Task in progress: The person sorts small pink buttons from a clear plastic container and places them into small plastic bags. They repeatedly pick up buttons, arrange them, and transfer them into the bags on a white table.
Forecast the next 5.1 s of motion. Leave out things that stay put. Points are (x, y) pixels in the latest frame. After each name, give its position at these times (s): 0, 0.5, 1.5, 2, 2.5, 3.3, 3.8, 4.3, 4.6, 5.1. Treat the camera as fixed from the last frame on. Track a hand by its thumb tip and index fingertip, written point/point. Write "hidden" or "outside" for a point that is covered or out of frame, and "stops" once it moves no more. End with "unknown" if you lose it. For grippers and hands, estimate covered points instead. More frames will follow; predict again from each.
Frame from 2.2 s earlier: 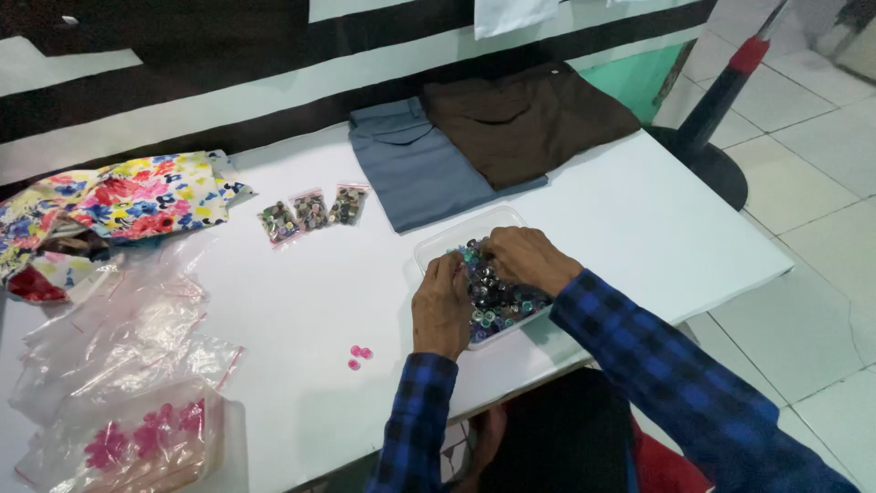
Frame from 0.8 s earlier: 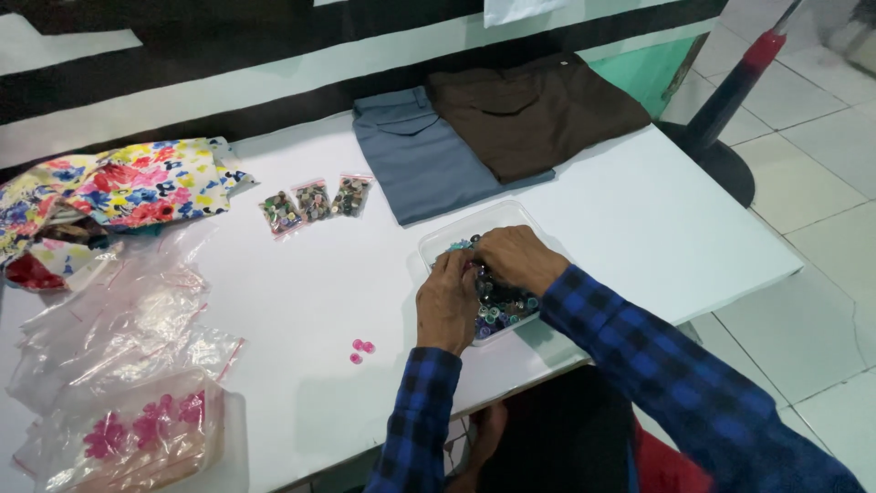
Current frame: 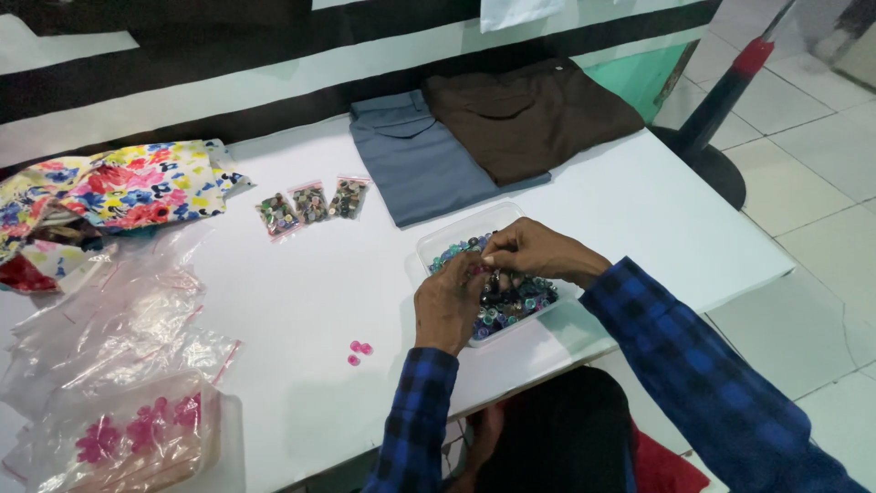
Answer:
left hand: (485, 277)/(480, 262) (479, 279)/(479, 270) (480, 273)/(482, 267) (482, 274)/(481, 262) (397, 368)/(395, 364) (351, 381)/(340, 362) (351, 372)/(343, 349) (350, 377)/(341, 352) (353, 377)/(345, 354) (344, 381)/(338, 352)
right hand: (485, 262)/(479, 270) (495, 270)/(468, 277) (509, 252)/(502, 245) (490, 264)/(478, 255) (430, 383)/(414, 358) (363, 375)/(358, 338) (358, 372)/(353, 343) stops

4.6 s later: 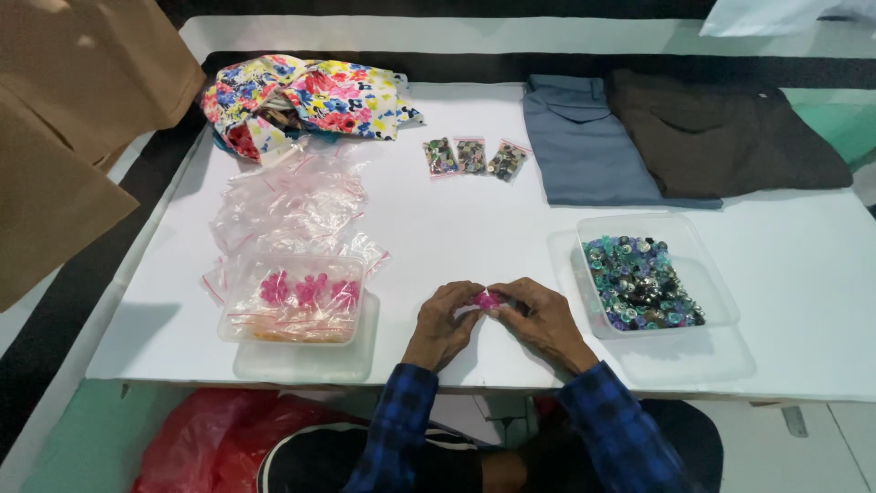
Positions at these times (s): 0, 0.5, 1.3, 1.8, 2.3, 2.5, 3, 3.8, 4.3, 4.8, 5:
left hand: (482, 313)/(483, 290) (477, 312)/(479, 286) (481, 314)/(482, 284) (477, 313)/(478, 284) (478, 313)/(476, 284) (478, 315)/(476, 286) (477, 314)/(476, 283) (477, 315)/(475, 284) (478, 320)/(474, 287) (625, 287)/(638, 279) (616, 279)/(629, 270)
right hand: (492, 310)/(491, 286) (493, 314)/(493, 287) (489, 311)/(490, 280) (488, 311)/(488, 281) (489, 312)/(489, 281) (489, 312)/(490, 283) (490, 313)/(491, 284) (495, 314)/(495, 279) (513, 328)/(519, 287) (677, 277)/(660, 281) (667, 294)/(658, 285)

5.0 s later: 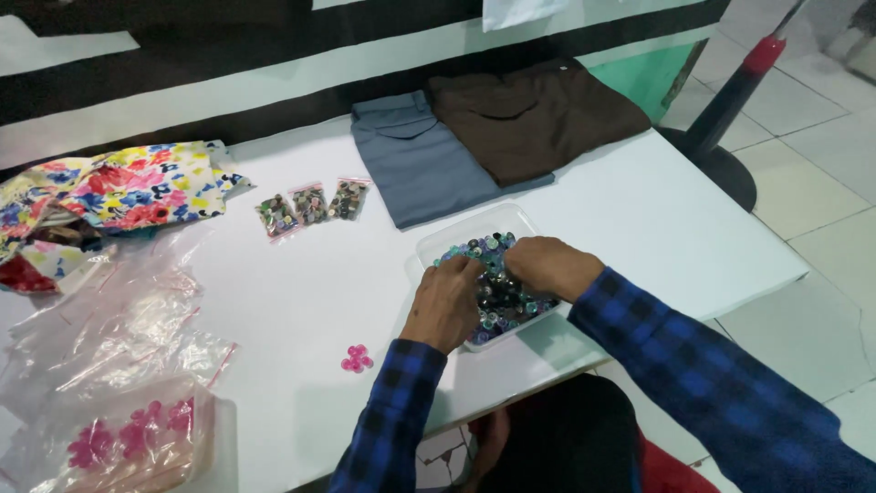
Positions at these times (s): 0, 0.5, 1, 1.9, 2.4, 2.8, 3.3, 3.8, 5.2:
left hand: (475, 287)/(484, 274) (469, 281)/(487, 268) (471, 278)/(486, 272) (470, 287)/(482, 274) (475, 284)/(482, 269) (481, 279)/(478, 267) (488, 285)/(488, 272) (487, 278)/(485, 266) (362, 393)/(352, 385)
right hand: (530, 281)/(522, 275) (535, 256)/(516, 263) (508, 265)/(511, 261) (502, 263)/(501, 259) (501, 260)/(495, 255) (493, 257)/(492, 250) (497, 269)/(491, 263) (514, 254)/(516, 257) (375, 389)/(377, 374)

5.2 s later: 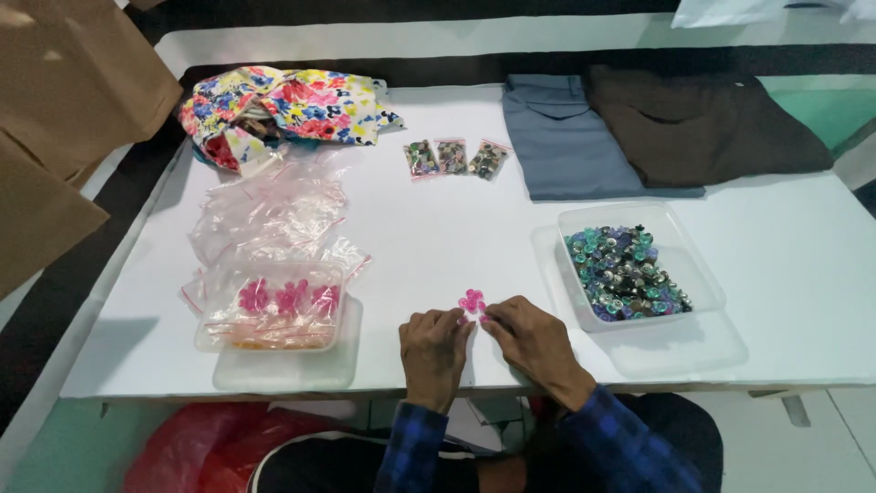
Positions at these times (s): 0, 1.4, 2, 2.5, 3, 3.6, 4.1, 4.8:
left hand: (469, 326)/(464, 316) (473, 325)/(467, 300) (469, 324)/(465, 299) (453, 324)/(464, 297) (460, 326)/(465, 300) (599, 304)/(607, 293) (606, 291)/(617, 292) (598, 285)/(611, 291)
right hand: (485, 325)/(489, 313) (479, 324)/(479, 292) (482, 328)/(481, 295) (480, 325)/(478, 296) (482, 320)/(478, 293) (652, 289)/(616, 287) (647, 270)/(623, 274) (635, 291)/(615, 293)

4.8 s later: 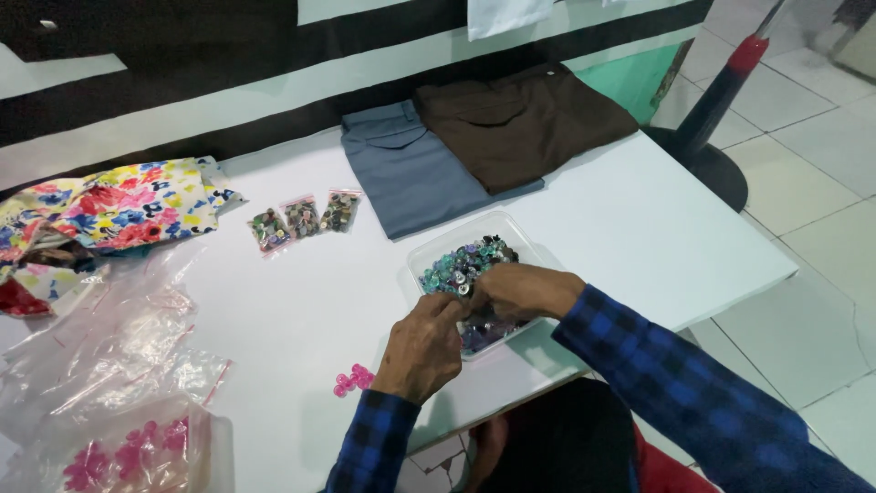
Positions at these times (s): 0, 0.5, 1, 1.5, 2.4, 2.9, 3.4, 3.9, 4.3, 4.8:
cluster of small pink buttons: (353, 381) (353, 381) (353, 381) (353, 381) (353, 381) (348, 390) (344, 395) (339, 400) stops
small clear zip bag with red seal line: hidden hidden hidden hidden hidden hidden hidden hidden (216, 360) (277, 405)
left hand: (451, 320)/(468, 319) (459, 320)/(470, 315) (451, 308)/(469, 297) (459, 306)/(466, 294) (335, 420)/(320, 389) (347, 408)/(338, 387) (255, 416)/(237, 389) (258, 428)/(212, 404) (251, 410)/(213, 402) (292, 415)/(248, 396)
right hand: (492, 309)/(480, 313) (511, 320)/(518, 317) (499, 302)/(490, 305) (485, 294)/(475, 290) (362, 407)/(358, 397) (358, 412)/(348, 381) (263, 392)/(249, 388) (253, 379)/(226, 375) (245, 349)/(238, 343) (304, 400)/(306, 394)

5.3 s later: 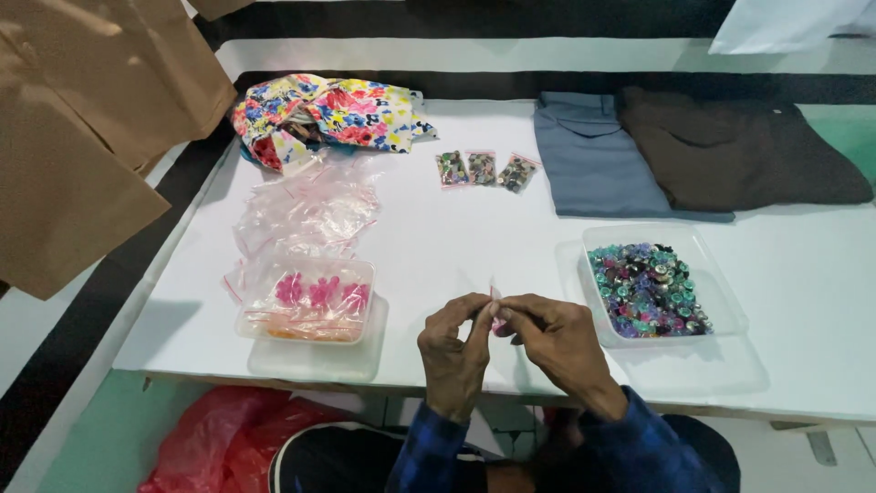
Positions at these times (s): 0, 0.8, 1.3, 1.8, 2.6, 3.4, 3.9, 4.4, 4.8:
small clear zip bag with red seal line: (490, 301) (500, 313) (500, 363) (496, 383) (465, 309) (459, 305) stops
left hand: (494, 303)/(499, 302) (499, 337)/(514, 319) (482, 382)/(507, 371) (490, 394)/(482, 391) (459, 318)/(453, 311) (446, 313)/(441, 310) (458, 310)/(456, 302) (453, 309)/(452, 301) (446, 309)/(445, 300)
right hand: (501, 312)/(489, 303) (530, 334)/(508, 318) (547, 393)/(519, 376) (511, 400)/(512, 397) (506, 310)/(501, 300) (506, 298)/(503, 286) (478, 299)/(469, 286) (494, 288)/(485, 273) (494, 314)/(487, 311)

